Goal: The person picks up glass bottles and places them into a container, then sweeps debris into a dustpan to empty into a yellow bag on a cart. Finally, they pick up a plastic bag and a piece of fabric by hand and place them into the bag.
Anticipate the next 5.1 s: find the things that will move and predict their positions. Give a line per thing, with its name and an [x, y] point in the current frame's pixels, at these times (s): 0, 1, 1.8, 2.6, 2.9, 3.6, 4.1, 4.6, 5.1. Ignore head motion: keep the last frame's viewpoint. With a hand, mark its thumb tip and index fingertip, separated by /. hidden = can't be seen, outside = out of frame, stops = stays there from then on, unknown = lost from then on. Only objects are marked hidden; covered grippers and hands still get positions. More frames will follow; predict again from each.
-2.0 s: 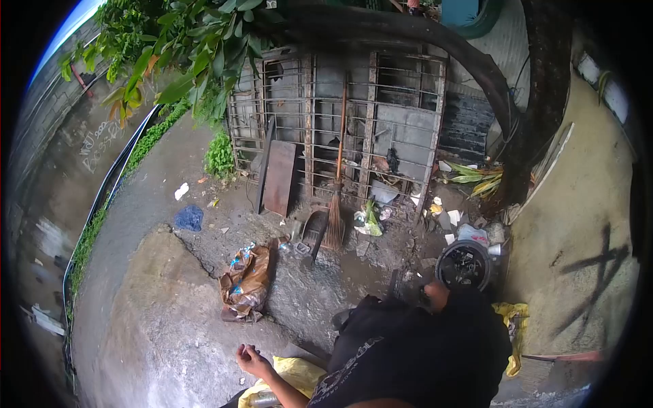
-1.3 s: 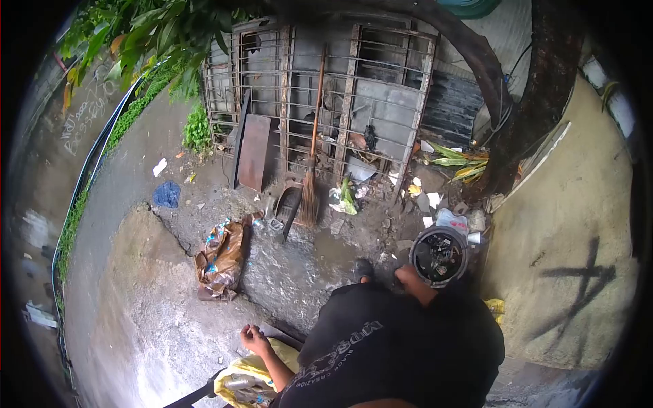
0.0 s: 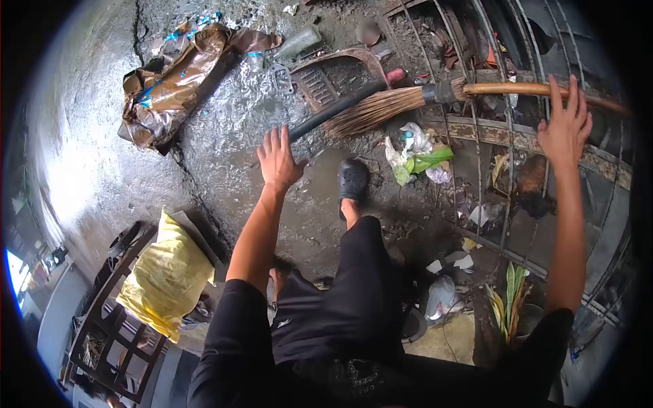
stick broom with wooden handle: [469, 89] [418, 294] [308, 101] [320, 88] stops
long-handled dustpan: [337, 85] [196, 114] [176, 130] [190, 102] [192, 103] [196, 147] [269, 195] [350, 237] [354, 229]
clear glass bottle: [299, 43] [299, 43] [299, 43] [299, 43] [300, 48] [315, 263] [352, 325] [382, 314] [387, 307]
left hand: [301, 155]/[280, 122] [172, 197]/[172, 192] [177, 183]/[171, 184] [187, 179]/[175, 172] [182, 187]/[171, 178] [139, 189]/[143, 184] [153, 242]/[165, 220] [254, 278]/[256, 271] [266, 271]/[268, 263]
right hand: [554, 115]/[555, 76] outside/[476, 403] [311, 152]/[324, 153] [308, 46]/[298, 26] [313, 45]/[307, 34] [314, 261]/[335, 258] [340, 322]/[341, 323] [377, 314]/[369, 318] [381, 311]/[375, 305]

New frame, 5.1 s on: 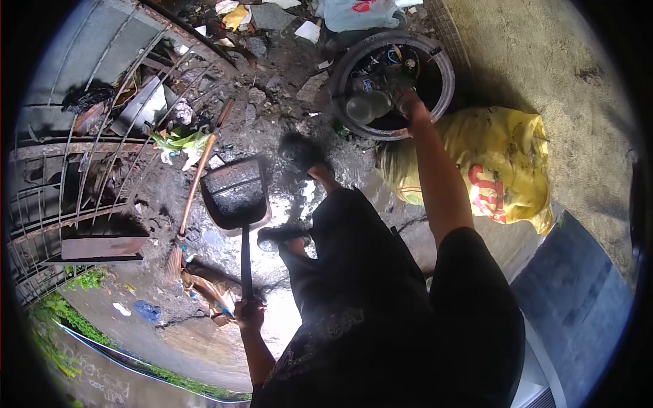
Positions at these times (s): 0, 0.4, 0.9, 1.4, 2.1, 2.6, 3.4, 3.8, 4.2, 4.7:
stick broom with wooden handle: [194, 192] [194, 192] [194, 192] [194, 192] [194, 192] [194, 192] [192, 219] [170, 244] [159, 239] [186, 271]
long-handled dustpan: [237, 197] [227, 210] [220, 247] [221, 263] [218, 273] [204, 291] [217, 260] [207, 289] [217, 302] [218, 328]
left hand: [242, 299]/[249, 289] [241, 302]/[244, 297] [248, 315]/[253, 312] [253, 326]/[251, 318] [251, 325]/[249, 318] [236, 330]/[227, 323] [250, 314]/[255, 315] [233, 314]/[229, 314] [241, 312]/[235, 313] [227, 328]/[223, 329]
right hand: [408, 90]/[401, 97] [390, 160]/[394, 152] [325, 182]/[333, 169] [306, 203]/[311, 190] [296, 206]/[300, 188] [271, 212]/[273, 199] [201, 172]/[196, 170] [182, 228]/[179, 220] [176, 253]/[170, 244] [203, 296]/[191, 289]

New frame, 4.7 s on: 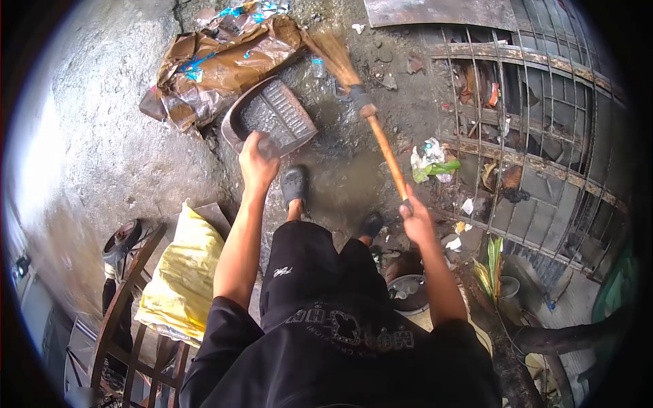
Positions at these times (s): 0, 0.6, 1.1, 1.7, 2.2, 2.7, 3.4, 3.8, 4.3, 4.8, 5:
stick broom with wooden handle: [372, 120] [386, 155] [367, 205] [358, 217] [358, 201] [394, 175] [393, 201] [322, 234] [323, 214] [371, 176] [312, 216]
long-handled dustpan: [268, 119] [289, 106] [298, 110] [314, 113] [303, 125] [310, 129] [294, 134] [289, 133] [277, 129] stops
left hand: [270, 144]/[266, 133] [294, 120]/[294, 107] [284, 134]/[286, 127] [326, 139]/[328, 126] [315, 150]/[316, 134] [305, 153]/[304, 140] [297, 159]/[295, 144] [294, 150]/[292, 136] [277, 142]/[275, 127] [261, 149]/[259, 136] [271, 141]/[269, 126]
right hand: [402, 206]/[409, 185] [399, 254]/[408, 234] [386, 306]/[396, 284] [382, 313]/[388, 291] [373, 291]/[376, 274] [401, 271]/[409, 254] [391, 290]/[395, 274] [352, 326]/[358, 307] [344, 306]/[347, 285] [380, 273]/[390, 250] [359, 304]/[363, 282]

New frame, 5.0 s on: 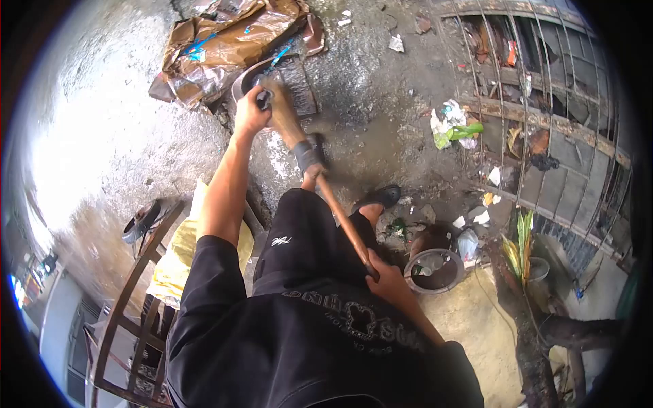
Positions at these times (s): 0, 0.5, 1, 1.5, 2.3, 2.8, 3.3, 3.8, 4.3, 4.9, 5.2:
stick broom with wooden handle: [320, 180] [411, 235] [418, 243] [407, 235] [444, 226] [445, 239] [384, 248] [447, 236] [434, 258] [432, 245] [432, 236]
long-handled dustpan: [276, 93] [342, 101] [425, 154] [434, 170] [431, 168] [430, 169] [422, 167] [422, 165] [434, 176] [415, 167] [418, 169]
green leaves with crumpled white wrapper: [455, 126] [455, 126] [444, 145] [441, 171] [451, 182] [451, 182] [434, 176] [420, 163] stops
crumpled pinkish-white paper: [468, 142] [468, 142] [468, 142] [468, 142] [457, 150] [449, 156] stops
left hand: [268, 103]/[265, 88] [276, 128]/[277, 130] [399, 166]/[406, 158] [410, 176]/[416, 172] [403, 179]/[407, 175] [406, 174]/[414, 170] [401, 170]/[407, 164] [396, 170]/[398, 166] [400, 192]/[405, 191] [400, 179]/[405, 169] [402, 186]/[405, 179]
right hand: [367, 274]/[372, 249] [397, 317]/[400, 308] [395, 303]/[391, 298] [389, 300]/[385, 293] [413, 283]/[413, 276] [414, 294]/[411, 287] [374, 318]/[377, 304] [427, 294]/[433, 283] [405, 309]/[398, 309] [401, 306]/[403, 296] [404, 287]/[408, 280]

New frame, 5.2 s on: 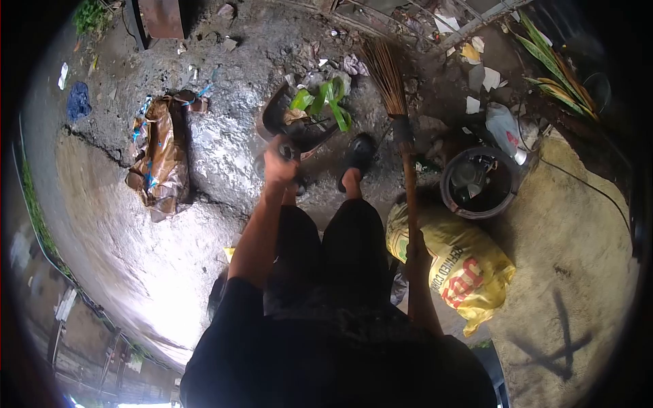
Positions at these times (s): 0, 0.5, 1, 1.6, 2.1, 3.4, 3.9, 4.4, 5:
stick broom with wooden handle: [408, 155] [376, 203] [382, 145] [370, 121] [378, 143] [323, 229] [323, 227] [404, 205] [415, 181]
long-handled dustpan: [294, 118] [293, 115] [293, 124] [277, 130] [276, 131] [272, 136] [272, 138] [266, 141] [188, 188]
green leaves with crumpled white wrapper: [322, 100] [310, 115] [298, 125] [298, 125] [298, 125] [269, 143] [281, 158] [295, 130] [249, 130]
left hand: [294, 148]/[290, 140] [309, 138]/[299, 127] [306, 145]/[295, 134] [302, 152]/[291, 144] [304, 148]/[294, 142] [282, 164]/[279, 153] [280, 164]/[278, 155] [202, 169]/[201, 168] [147, 239]/[148, 237]
right hand: [411, 240]/[416, 226] [395, 282]/[397, 271] [413, 225]/[415, 213] [413, 210]/[415, 196] [422, 244]/[422, 228] [349, 310]/[351, 297] [353, 302]/[357, 284] [401, 307]/[408, 290] [433, 292]/[441, 271]

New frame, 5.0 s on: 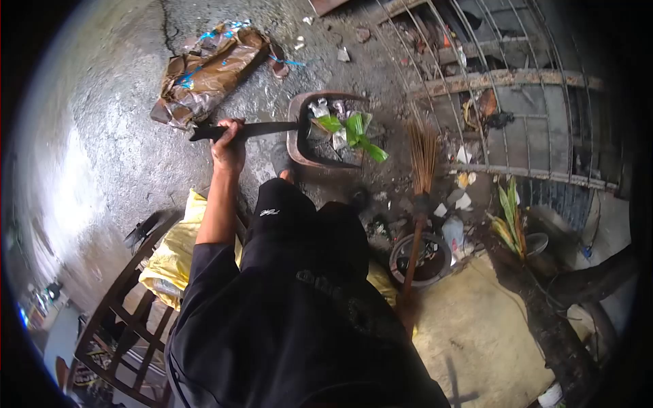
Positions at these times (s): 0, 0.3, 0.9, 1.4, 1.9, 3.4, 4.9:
stick broom with wooden handle: [420, 224] [420, 223] [420, 198] [337, 252] [312, 286] [138, 291] [95, 344]
long-handled dustpan: [324, 131] [293, 207] outside [196, 398] [191, 405] [172, 389] [136, 371]
green leaves with crumpled white wrapper: [350, 131] [330, 145] [193, 344] [185, 379] [178, 349] [168, 335] [145, 347]
left hand: [232, 125]/[231, 124] [192, 231]/[190, 232] outside outside outside/[158, 405] [152, 388]/[156, 388] [133, 376]/[139, 380]
right hand: [402, 293]/[408, 283] [432, 247]/[435, 237] [435, 205]/[434, 197] [380, 240]/[383, 237] [366, 272]/[368, 268] [136, 234]/[138, 225] [186, 283]/[192, 270]

